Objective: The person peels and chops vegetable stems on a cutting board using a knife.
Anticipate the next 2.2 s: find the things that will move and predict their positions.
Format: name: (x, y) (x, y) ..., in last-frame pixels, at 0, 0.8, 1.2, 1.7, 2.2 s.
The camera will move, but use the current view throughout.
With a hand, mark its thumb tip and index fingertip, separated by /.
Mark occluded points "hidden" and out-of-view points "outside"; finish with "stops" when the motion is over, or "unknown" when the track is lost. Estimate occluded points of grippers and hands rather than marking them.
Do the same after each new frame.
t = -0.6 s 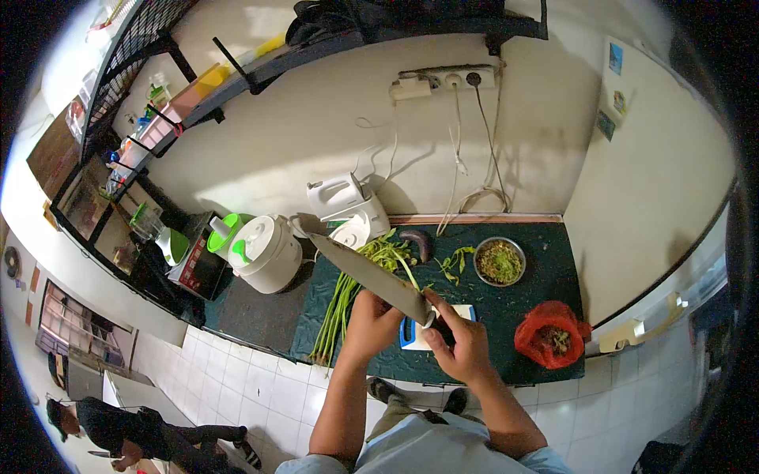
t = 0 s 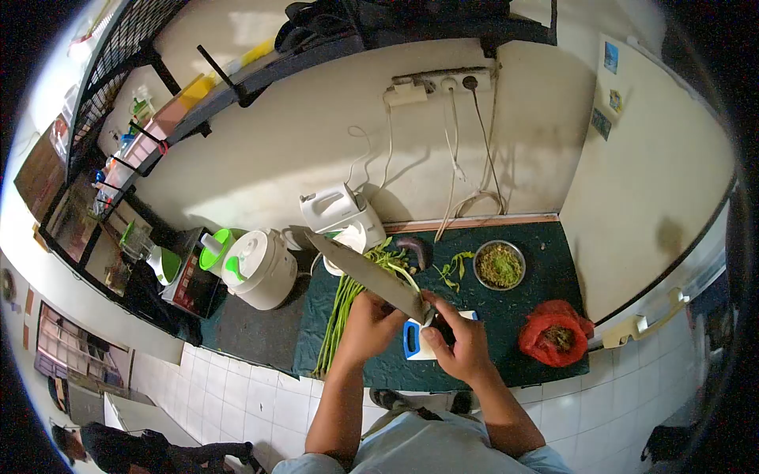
large kitchen knife: (382, 284) (355, 259) (351, 250) (398, 249) (419, 261)
single green vegetable stem: (408, 278) (382, 254) (384, 247) (431, 251) (451, 264)
left hand: (406, 304)/(408, 291) (377, 285)/(378, 267) (372, 270)/(375, 255) (430, 273)/(430, 259) (451, 283)/(453, 272)
right hand: (422, 331)/(429, 293) (390, 306)/(400, 274) (380, 302)/(395, 275) (444, 297)/(448, 263) (468, 312)/(470, 274)

